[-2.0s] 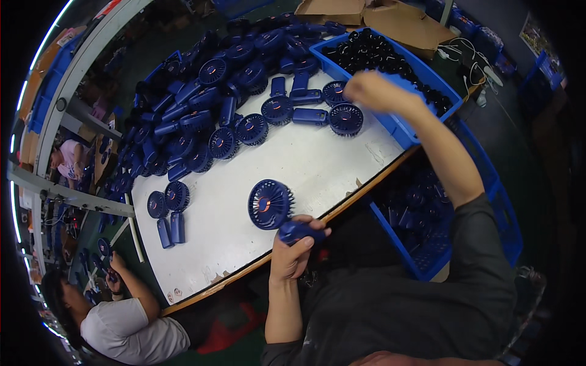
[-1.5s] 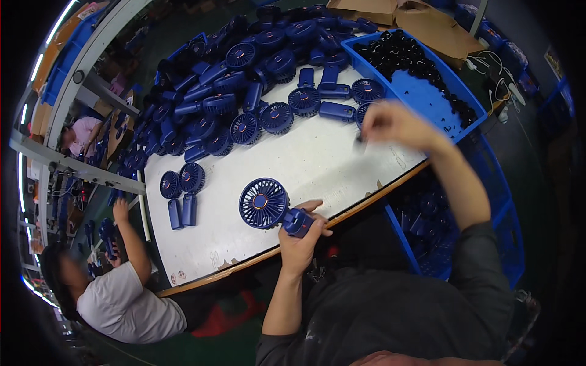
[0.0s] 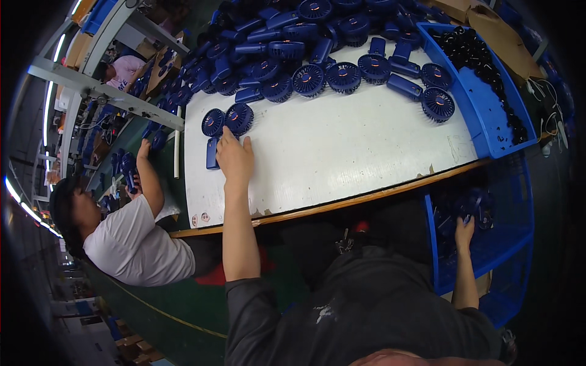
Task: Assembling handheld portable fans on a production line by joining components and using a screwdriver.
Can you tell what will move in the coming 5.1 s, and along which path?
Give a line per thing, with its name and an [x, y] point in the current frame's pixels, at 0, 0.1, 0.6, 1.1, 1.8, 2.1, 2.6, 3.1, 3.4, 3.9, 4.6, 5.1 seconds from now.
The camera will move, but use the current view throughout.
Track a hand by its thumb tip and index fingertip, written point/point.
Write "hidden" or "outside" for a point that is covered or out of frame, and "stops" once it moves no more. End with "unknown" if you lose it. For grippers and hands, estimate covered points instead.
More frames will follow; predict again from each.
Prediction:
blue handheld fan: [236, 126] [236, 126] [352, 186] [352, 165] [332, 171] [360, 182] [349, 175] [465, 209] hidden hidden hidden hidden
blue handheld fan: [213, 135] [213, 135] [213, 135] [213, 135] [213, 135] [213, 135] [213, 135] [214, 130] [286, 160] [370, 160] [318, 168] [342, 179]
small black plastic clip: hidden hidden hidden hidden [468, 72] [365, 179] hidden hidden hidden hidden hidden hidden
small black plastic clip: hidden hidden hidden hidden hidden hidden hidden hidden hidden hidden [370, 176] [349, 186]
left hand: [246, 139]/[223, 127] [243, 139]/[221, 127] [334, 176]/[341, 169] [365, 203]/[363, 183] [355, 200]/[353, 187] [380, 206]/[386, 198] [369, 190]/[377, 178] [222, 139]/[201, 134] [291, 161]/[288, 151] [381, 190]/[387, 168] [363, 179]/[353, 165] [340, 186]/[368, 186]
right hand: [460, 218]/[468, 213] [459, 225]/[466, 221] [352, 230]/[357, 204] [454, 62]/[452, 56] [466, 68]/[468, 66] [372, 188]/[368, 171] [366, 212]/[368, 174] [456, 222]/[463, 213] [415, 214]/[418, 197] [437, 109]/[432, 102] [379, 183]/[373, 173] [362, 195]/[349, 176]

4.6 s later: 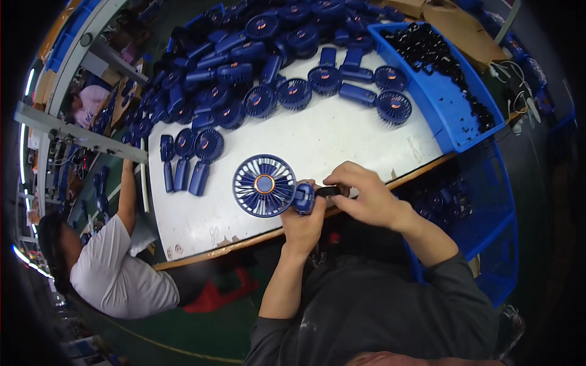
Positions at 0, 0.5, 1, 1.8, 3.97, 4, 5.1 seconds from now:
blue handheld fan: [277, 189] [300, 199] [416, 184] hidden hidden hidden hidden
blue handheld fan: [205, 157] [205, 157] [205, 157] [315, 199] [434, 193] [440, 193] hidden
blue handheld fan: [184, 156] [184, 156] [184, 156] [184, 156] [184, 156] [184, 156] [331, 182]
small black plastic clip: [328, 191] [307, 205] hidden hidden hidden hidden hidden
left hand: [323, 194]/[311, 182] [298, 206]/[328, 201] [292, 166]/[253, 131] [297, 195]/[295, 179] [215, 154]/[186, 143] [207, 157]/[180, 148] [337, 209]/[345, 184]
right hand: [338, 197]/[331, 188] [322, 211]/[305, 196] [392, 214]/[395, 193] [325, 237]/[326, 214] [413, 209]/[416, 195] [420, 209]/[424, 197] [365, 166]/[369, 155]

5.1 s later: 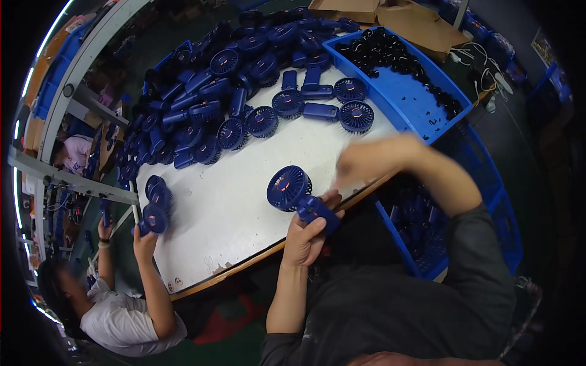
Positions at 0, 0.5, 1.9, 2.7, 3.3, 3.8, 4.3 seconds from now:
blue handheld fan: [300, 199] [264, 205] [406, 191] hidden hidden hidden hidden
blue handheld fan: hidden [201, 198] [201, 198] [304, 229] [269, 211] [253, 225] [256, 217]
left hand: [313, 223]/[319, 198] [303, 224]/[297, 210] [232, 192]/[188, 185] [276, 208]/[292, 200] [305, 240]/[299, 224] [299, 231]/[295, 224] [296, 229]/[290, 224]
right hand: [336, 178]/[340, 168] [372, 73]/[370, 73] [390, 217]/[392, 196] [319, 258]/[314, 239] [381, 76]/[376, 71] [384, 78]/[380, 67] [383, 86]/[379, 77]

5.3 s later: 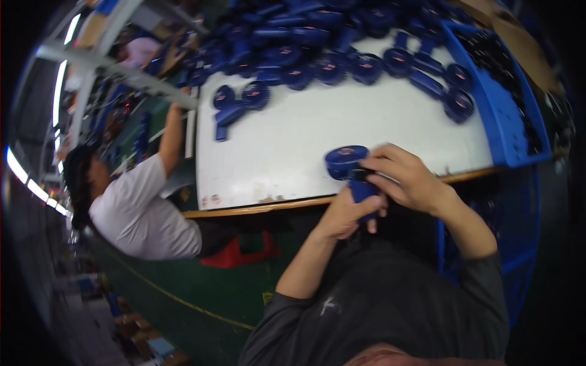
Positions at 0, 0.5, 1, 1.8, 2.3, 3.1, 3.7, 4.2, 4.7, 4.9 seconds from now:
blue handheld fan: [353, 175] [391, 165] [476, 215] hidden hidden hidden hidden hidden hidden hidden
blue handheld fan: [246, 102] [246, 102] [250, 100] [373, 162] [341, 160] [352, 166] [401, 154] [478, 217] hidden hidden
blue handheld fan: hidden hidden hidden hidden hidden hidden hidden [254, 105] [273, 118] [362, 180]
left hand: [378, 198]/[382, 187] [403, 193]/[380, 152] [247, 114]/[235, 94] [378, 186]/[400, 160] [370, 203]/[369, 186] [378, 200]/[380, 182] [409, 185]/[387, 134] [274, 130]/[254, 116] [280, 137]/[260, 121] [380, 199]/[370, 173]
right hand: [376, 181]/[369, 166] [378, 202]/[385, 168] [468, 228]/[477, 224] [397, 176]/[402, 177] [478, 81]/[480, 75] [380, 180]/[369, 163] [383, 201]/[386, 166] [470, 232]/[481, 225] [451, 210]/[454, 198] [388, 224]/[389, 199]

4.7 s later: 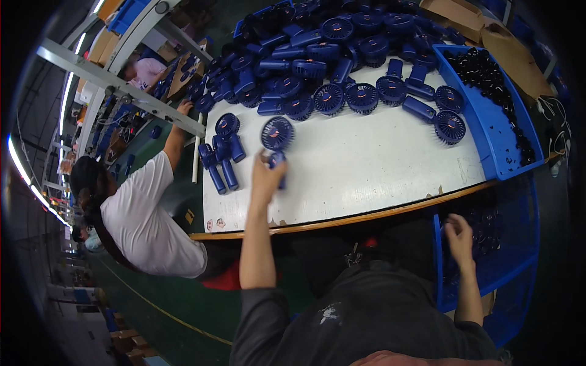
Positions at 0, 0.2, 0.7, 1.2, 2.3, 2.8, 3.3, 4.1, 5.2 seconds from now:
blue handheld fan: [277, 146] [359, 203] [388, 186] [356, 190] [331, 192] [334, 190] [334, 195] [389, 198] hidden
blue handheld fan: [224, 160] [224, 160] [224, 160] [224, 160] [224, 160] [224, 160] [224, 160] [224, 160] [348, 206]
left hand: [284, 164]/[265, 149] [376, 220]/[368, 197] [387, 211]/[408, 191] [376, 228]/[376, 212] [366, 217]/[364, 204] [370, 213]/[369, 199] [375, 213]/[369, 199] [397, 221]/[380, 182] [333, 184]/[358, 192]
right hand: [448, 227]/[451, 215] [386, 243]/[386, 220] [396, 221]/[400, 206] [465, 90]/[464, 78] [476, 92]/[482, 93] [481, 86]/[481, 86] [378, 207]/[379, 195] [375, 230]/[381, 200] [349, 245]/[352, 224]

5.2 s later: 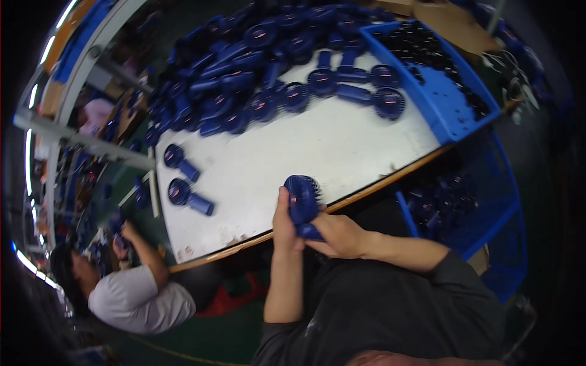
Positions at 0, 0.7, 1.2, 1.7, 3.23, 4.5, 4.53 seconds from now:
blue handheld fan: [305, 207] [296, 195] [299, 194] [301, 193] hidden hidden hidden
blue handheld fan: [189, 197] [189, 197] [189, 197] [189, 197] [325, 180] [301, 197] [299, 198]
left hand: [279, 190]/[307, 191] [325, 213]/[325, 194] [328, 205]/[328, 192] [322, 198]/[335, 190] [328, 208]/[339, 181] [325, 212]/[334, 202] [317, 210]/[332, 201]
right hand: [311, 245]/[308, 224] [423, 82]/[417, 63] [337, 200]/[325, 186] [322, 225]/[317, 188] [362, 152]/[358, 152] [321, 207]/[310, 192] [320, 208]/[308, 192]

